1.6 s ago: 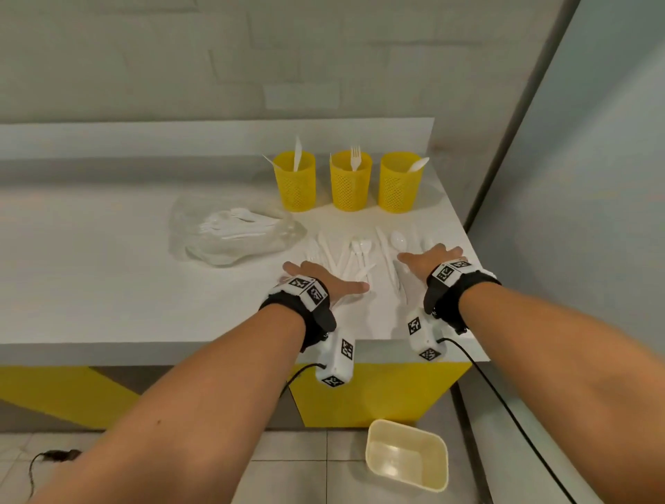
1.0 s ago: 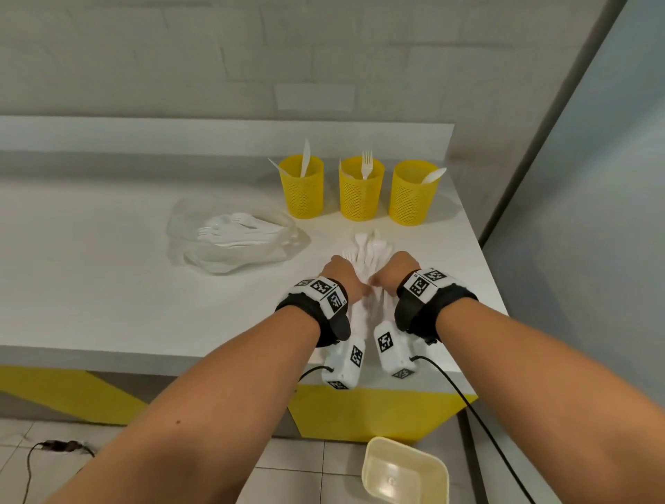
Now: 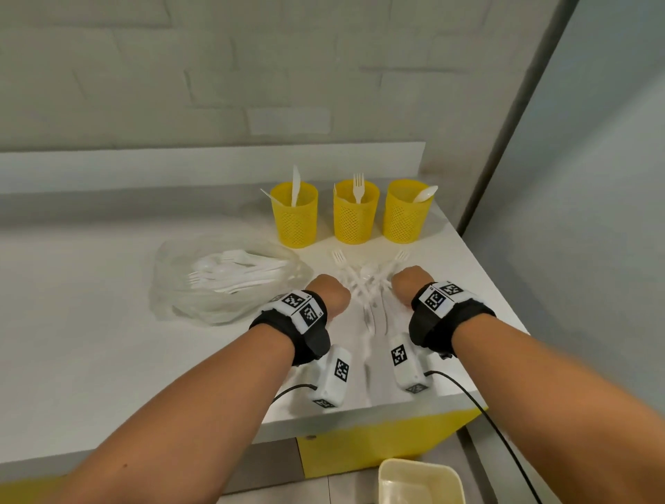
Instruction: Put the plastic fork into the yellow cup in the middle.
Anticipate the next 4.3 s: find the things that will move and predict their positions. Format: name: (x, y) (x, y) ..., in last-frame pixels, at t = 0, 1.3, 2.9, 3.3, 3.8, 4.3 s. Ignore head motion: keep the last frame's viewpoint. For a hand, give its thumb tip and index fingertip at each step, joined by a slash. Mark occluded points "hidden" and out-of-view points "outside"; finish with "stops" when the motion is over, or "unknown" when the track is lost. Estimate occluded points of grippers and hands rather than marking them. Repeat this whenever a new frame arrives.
bunch of white plastic cutlery: (368, 283) (366, 268) (353, 272) (350, 261) (339, 255) (306, 256)
small bunch of white plastic cutlery: hidden hidden hidden hidden (361, 241) (351, 261)
left hand: (337, 296)/(337, 307) (354, 285)/(346, 289) (356, 301)/(340, 307) (354, 296)/(340, 292) (348, 282)/(343, 278) (316, 277)/(310, 275)
right hand: (403, 278)/(402, 284) (381, 278)/(380, 276) (354, 296)/(365, 287) (356, 292)/(364, 291) (353, 285)/(366, 280) (347, 303)/(365, 287)

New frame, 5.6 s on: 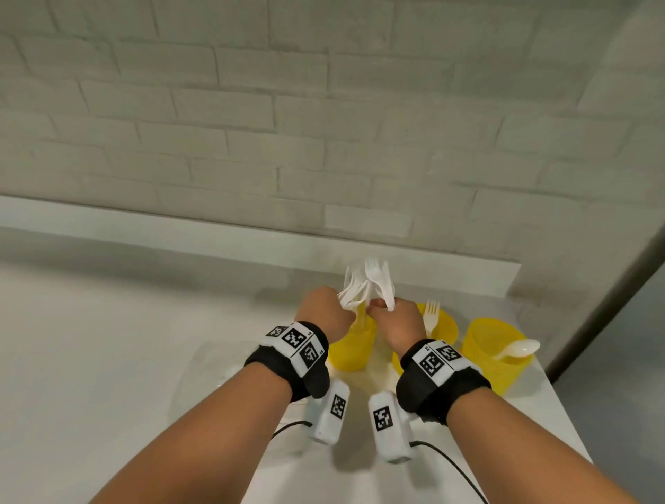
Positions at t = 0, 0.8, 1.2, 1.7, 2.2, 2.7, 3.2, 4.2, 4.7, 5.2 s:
bunch of white plastic cutlery: (361, 288) (371, 289) (371, 305) (400, 313) (405, 313) (365, 306) (311, 282) (413, 268) (433, 281) (427, 258)
small bunch of white plastic cutlery: (384, 285) (407, 322) (439, 336) (438, 341) (438, 362) (410, 367) hidden hidden hidden hidden
white plastic spoon: hidden hidden hidden hidden hidden hidden hidden (482, 310) (493, 320) (488, 335)
left hand: (352, 314)/(344, 316) (398, 304)/(392, 317) (395, 322)/(388, 336) (425, 335)/(418, 333) (434, 339)/(417, 334) (392, 329)/(383, 327) (336, 299)/(327, 293) (444, 284)/(431, 278) (449, 305)/(430, 304) (442, 282)/(434, 289)
right hand: (371, 306)/(366, 310) (386, 337)/(391, 348) (433, 355)/(428, 359) (435, 345)/(434, 357) (433, 346)/(434, 363) (400, 341)/(399, 354) (363, 266)/(361, 267) (470, 317)/(475, 296) (485, 339)/(489, 328) (474, 274)/(473, 277)

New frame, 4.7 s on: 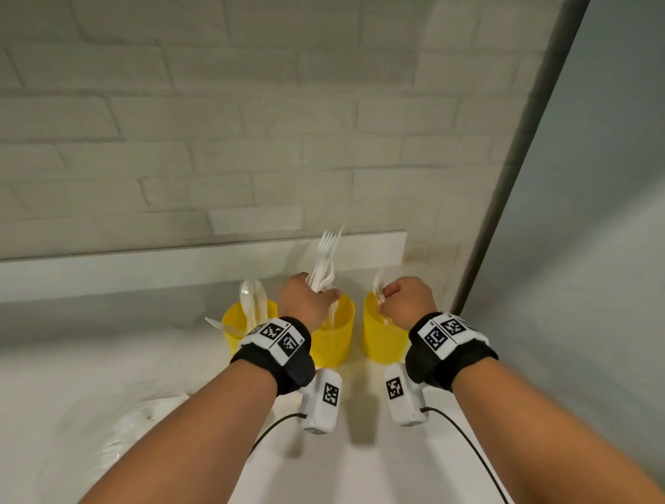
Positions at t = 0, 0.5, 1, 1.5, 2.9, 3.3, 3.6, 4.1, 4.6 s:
bunch of white plastic cutlery: (323, 267) (308, 248) (312, 279) (287, 291) (190, 287) (248, 283) (282, 285) (310, 270) (312, 261)
white plastic spoon: (379, 291) (375, 306) hidden hidden hidden hidden hidden hidden hidden
white plastic knife and fork: hidden hidden (333, 235) (356, 226) hidden hidden hidden hidden hidden
left hand: (341, 287)/(324, 290) (326, 268)/(320, 276) (332, 304)/(321, 309) (313, 308)/(302, 308) (212, 285)/(213, 307) (279, 301)/(278, 283) (309, 301)/(307, 293) (324, 293)/(321, 290) (317, 286)/(309, 296)
right hand: (379, 309)/(381, 298) (352, 253)/(354, 256) (315, 242)/(309, 248) (363, 198)/(357, 205) (237, 280)/(241, 271) (224, 282)/(254, 290) (268, 273)/(287, 287) (276, 254)/(301, 267) (289, 257)/(305, 258)

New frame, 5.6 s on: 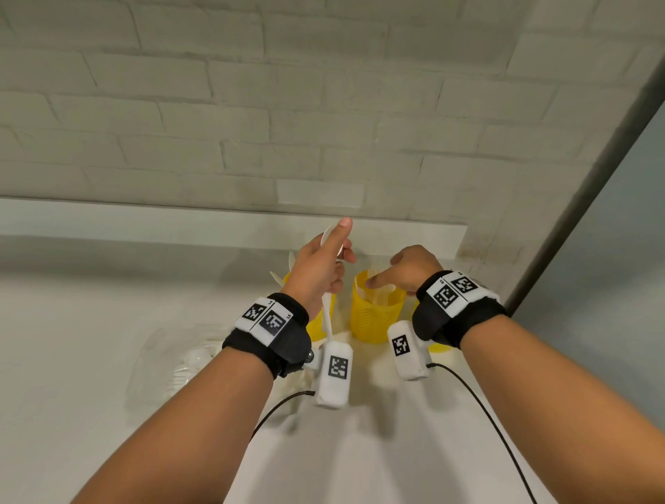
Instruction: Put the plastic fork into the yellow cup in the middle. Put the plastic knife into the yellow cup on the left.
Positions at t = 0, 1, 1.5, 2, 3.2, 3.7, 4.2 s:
white plastic knife: hidden (332, 206) (323, 273) hidden hidden hidden hidden
white plastic spoon: (328, 260) (271, 249) (294, 261) hidden hidden hidden hidden
left hand: (347, 218)/(348, 245) (288, 254)/(286, 245) (304, 259)/(300, 243) unknown
right hand: (364, 283)/(391, 271) (316, 225)/(320, 221) (318, 269)/(332, 271) unknown

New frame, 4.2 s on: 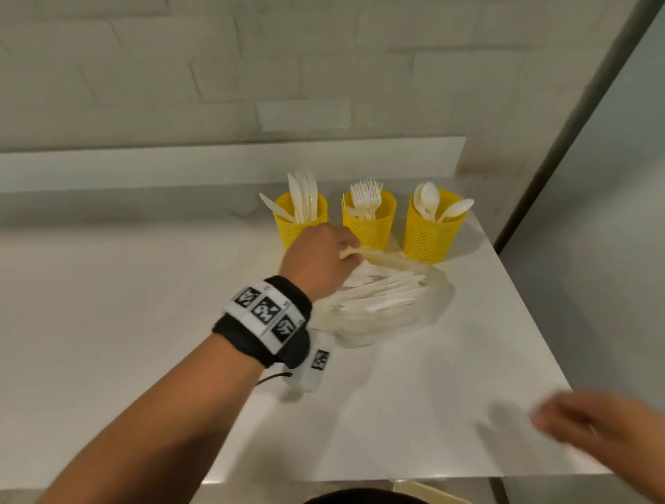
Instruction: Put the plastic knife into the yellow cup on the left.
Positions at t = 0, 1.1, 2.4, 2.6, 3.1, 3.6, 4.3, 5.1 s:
clear plastic bag of cutlery: hidden (321, 281) (339, 258) stops
large bunch of white plastic cutlery: hidden (335, 270) (380, 175) (384, 177) (391, 167) (406, 176) (395, 184) (429, 168)
white plastic fork: hidden hidden (343, 200) (338, 199) (337, 167) (352, 133) (345, 121) (373, 170)

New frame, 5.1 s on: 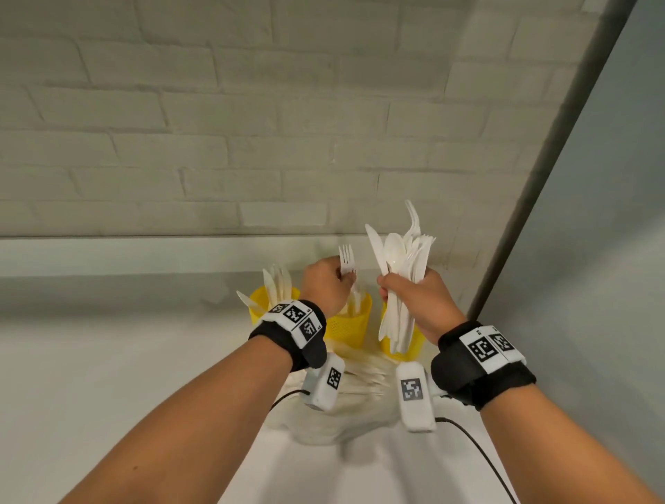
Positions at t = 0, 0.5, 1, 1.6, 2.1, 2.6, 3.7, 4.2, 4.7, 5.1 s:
large bunch of white plastic cutlery: (401, 279) (381, 287) (361, 295) (397, 282) (376, 283) (373, 282) (332, 285) (330, 280) (301, 283) (272, 290)
white plastic fork: (412, 223) (389, 232) (351, 231) (334, 253) hidden hidden hidden hidden hidden hidden
white plastic knife: (376, 247) (356, 260) (335, 284) (372, 253) (352, 251) (345, 250) hidden hidden hidden hidden
left hand: (351, 271)/(349, 278) (343, 232)/(345, 247) (371, 231)/(360, 240) (345, 227)/(334, 227) (347, 254)/(352, 258) (350, 263)/(359, 275) (287, 246)/(279, 248) (359, 308)/(358, 277) (325, 296)/(327, 308) (298, 309)/(298, 308)
right hand: (382, 285)/(383, 286) (364, 296)/(365, 299) (345, 310)/(349, 316) (378, 286)/(380, 288) (358, 285)/(357, 284) (354, 282)/(348, 272) (314, 282)/(312, 287) (312, 280)/(305, 285) (280, 280)/(287, 279) (289, 252)/(284, 255)

